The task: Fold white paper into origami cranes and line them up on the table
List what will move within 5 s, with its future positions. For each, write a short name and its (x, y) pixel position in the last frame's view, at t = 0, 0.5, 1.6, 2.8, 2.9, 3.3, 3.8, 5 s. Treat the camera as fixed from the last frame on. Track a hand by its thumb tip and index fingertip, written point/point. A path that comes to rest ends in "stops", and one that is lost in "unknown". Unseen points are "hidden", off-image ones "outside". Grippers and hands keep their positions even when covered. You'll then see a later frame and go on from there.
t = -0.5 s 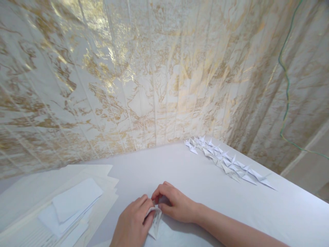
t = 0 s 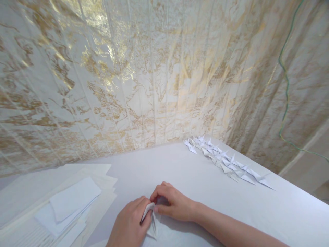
left hand: (147, 210)/(152, 213) (154, 207)/(155, 216) (151, 208)/(153, 215) (155, 207)/(153, 217) (155, 207)/(153, 217) (154, 208)/(153, 217) stops

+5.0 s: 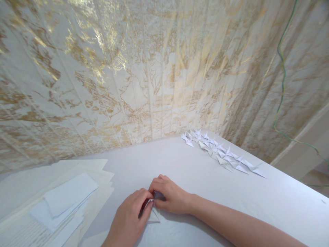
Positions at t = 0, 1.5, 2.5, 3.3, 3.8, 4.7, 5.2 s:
partly folded white origami paper: (153, 213) (148, 210) (145, 209) (147, 210) (148, 212) (149, 213) (150, 215)
left hand: (150, 201)/(151, 206) (152, 197)/(150, 190) (152, 201)/(151, 196) (153, 199)/(150, 197) (154, 202)/(152, 200) (154, 202)/(153, 204) (155, 202)/(155, 205)
right hand: (152, 204)/(151, 200) (152, 202)/(154, 203) (150, 206)/(148, 204) (150, 202)/(152, 206) (150, 202)/(148, 204) (150, 202)/(153, 207) (151, 201)/(154, 208)

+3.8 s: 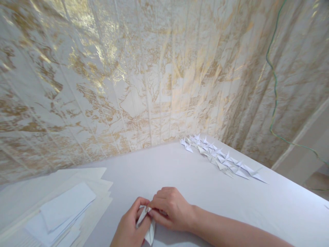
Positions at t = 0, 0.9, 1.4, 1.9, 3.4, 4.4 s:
right hand: (149, 212)/(147, 215) (149, 212)/(152, 217) (150, 211)/(153, 218) (151, 211)/(155, 217) (150, 208)/(150, 216) (157, 213)/(144, 219)

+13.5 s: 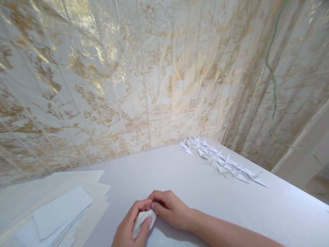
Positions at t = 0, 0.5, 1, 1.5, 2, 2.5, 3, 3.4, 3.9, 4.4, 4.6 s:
partly folded white origami paper: (145, 221) (148, 224) (149, 226) (150, 227) (151, 227) (151, 227) (151, 227) (151, 227) (149, 225) (145, 223) (145, 224)
right hand: (153, 207)/(146, 211) (157, 210)/(146, 213) (158, 210)/(147, 215) (157, 212)/(148, 217) (157, 212)/(153, 218) (158, 213)/(153, 218) (156, 213)/(154, 218) (156, 213)/(154, 218) (152, 208)/(146, 212) (151, 208)/(143, 201) (150, 209)/(144, 202)

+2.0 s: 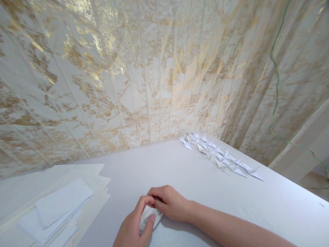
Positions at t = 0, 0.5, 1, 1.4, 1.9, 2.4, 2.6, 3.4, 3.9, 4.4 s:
partly folded white origami paper: (150, 217) (150, 217) (151, 217) (151, 217) (148, 215) (145, 213) (145, 214) (146, 208) (148, 206) (149, 213)
left hand: (152, 212)/(155, 205) (152, 212)/(154, 205) (152, 212)/(154, 206) (152, 212)/(154, 207) (149, 203)/(149, 198) (149, 202)/(147, 197) (149, 202)/(147, 198) (149, 201)/(147, 197) (149, 202)/(148, 196) (152, 205)/(151, 199)
right hand: (157, 203)/(152, 209) (157, 204)/(152, 209) (155, 204)/(153, 209) (155, 204)/(153, 209) (151, 200)/(145, 203) (150, 199)/(143, 193) (149, 200)/(144, 194) (148, 196)/(147, 188) (150, 191)/(148, 189) (153, 194)/(148, 199)

